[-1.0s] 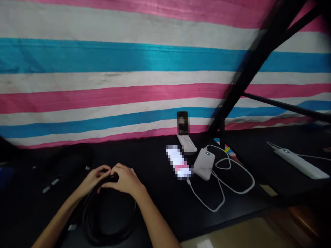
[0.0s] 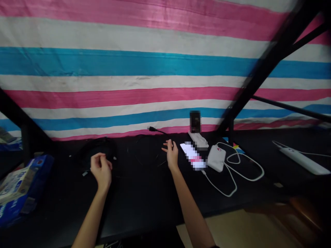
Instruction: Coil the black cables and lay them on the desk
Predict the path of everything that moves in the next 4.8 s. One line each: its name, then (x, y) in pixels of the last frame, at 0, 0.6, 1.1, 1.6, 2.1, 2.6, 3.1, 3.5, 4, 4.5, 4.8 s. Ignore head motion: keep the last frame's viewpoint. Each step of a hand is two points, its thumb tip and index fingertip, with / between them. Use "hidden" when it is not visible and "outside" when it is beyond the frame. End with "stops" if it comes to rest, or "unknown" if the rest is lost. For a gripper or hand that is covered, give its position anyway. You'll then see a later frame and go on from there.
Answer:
black coiled cable: (139, 157) (140, 149) (140, 151) (139, 163) (139, 169) (141, 161) (141, 156) (137, 152) (139, 150) (140, 153) (140, 157)
left hand: (105, 155)/(104, 156) (88, 162)/(83, 164) (97, 158)/(98, 151) (119, 158)/(124, 157) (130, 161)/(128, 164) (129, 148)/(131, 154) (122, 148)/(124, 153) (105, 152)/(110, 157) (76, 160)/(83, 161) (100, 153)/(106, 154) (121, 153)/(127, 154)
right hand: (170, 140)/(166, 141) (198, 139)/(189, 143) (183, 139)/(179, 143) (155, 150)/(155, 149) (149, 158)/(148, 152) (152, 147)/(151, 144) (159, 143)/(157, 143) (167, 143)/(165, 143) (187, 143)/(184, 143) (172, 141)/(169, 142) (157, 146)/(155, 144)

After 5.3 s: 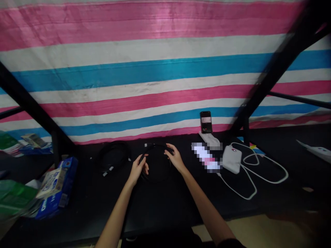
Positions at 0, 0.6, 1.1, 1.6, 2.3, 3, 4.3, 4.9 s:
black coiled cable: (157, 163) (160, 187) (158, 151) (157, 152) (153, 150) stops
left hand: (147, 156)/(148, 155) (153, 165)/(157, 166) (153, 160)/(147, 153) (147, 154)/(145, 153) (138, 158)/(140, 156) (133, 158)/(136, 157) (135, 158)/(137, 158) (138, 157)/(140, 159)
right hand: (166, 150)/(166, 144) (156, 167)/(155, 159) (168, 147)/(168, 150) (166, 150)/(168, 155) (167, 151)/(168, 147) (168, 150)/(167, 148) (174, 144)/(173, 141) (199, 127)/(204, 125)

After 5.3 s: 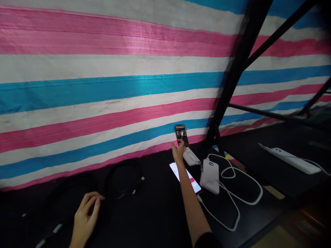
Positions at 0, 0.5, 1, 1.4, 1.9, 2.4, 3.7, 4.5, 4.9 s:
left hand: (100, 199)/(103, 200) (89, 198)/(91, 193) (89, 197)/(85, 193) (89, 197)/(87, 191) (87, 198)/(89, 188) (87, 198)/(89, 190) stops
right hand: (173, 143)/(177, 140) (158, 146)/(157, 145) (145, 156)/(142, 156) (154, 146)/(155, 140) (157, 147)/(156, 144) (172, 143)/(177, 139) (169, 143)/(176, 139) (156, 155)/(155, 153) (153, 159)/(152, 157)

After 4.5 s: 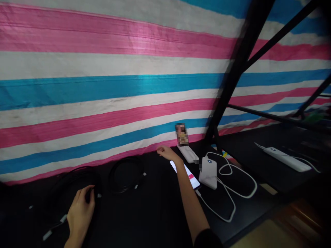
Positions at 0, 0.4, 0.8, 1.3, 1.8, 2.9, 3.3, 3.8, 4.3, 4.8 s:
right hand: (157, 152)/(156, 151) (154, 156)/(153, 154) (166, 143)/(167, 137) (171, 140)/(177, 135) unknown

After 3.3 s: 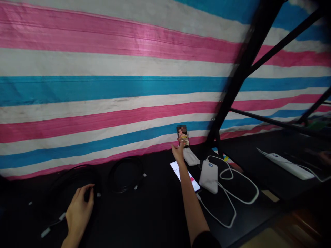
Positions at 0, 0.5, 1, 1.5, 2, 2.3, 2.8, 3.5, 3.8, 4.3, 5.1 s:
right hand: (172, 144)/(177, 138) (170, 144)/(172, 137) (156, 161)/(155, 158) (156, 163)/(156, 160) (168, 141)/(171, 135) (176, 142)/(178, 139) (170, 143)/(170, 139) (155, 161)/(153, 159) (154, 162)/(153, 160) (153, 166)/(153, 163) (152, 171)/(154, 172)

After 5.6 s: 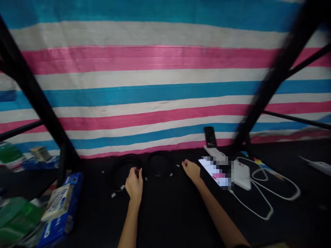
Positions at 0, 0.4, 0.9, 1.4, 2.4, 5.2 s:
left hand: (140, 169)/(137, 169) (143, 173)/(142, 171) (140, 172)/(140, 173) (133, 174)/(130, 167) (143, 176)/(137, 178) (144, 175)/(140, 178)
right hand: (183, 162)/(184, 166) (184, 164)/(184, 168) (184, 166)/(186, 171) (183, 169)/(185, 174) (183, 170)/(184, 175) (203, 141)/(204, 137)

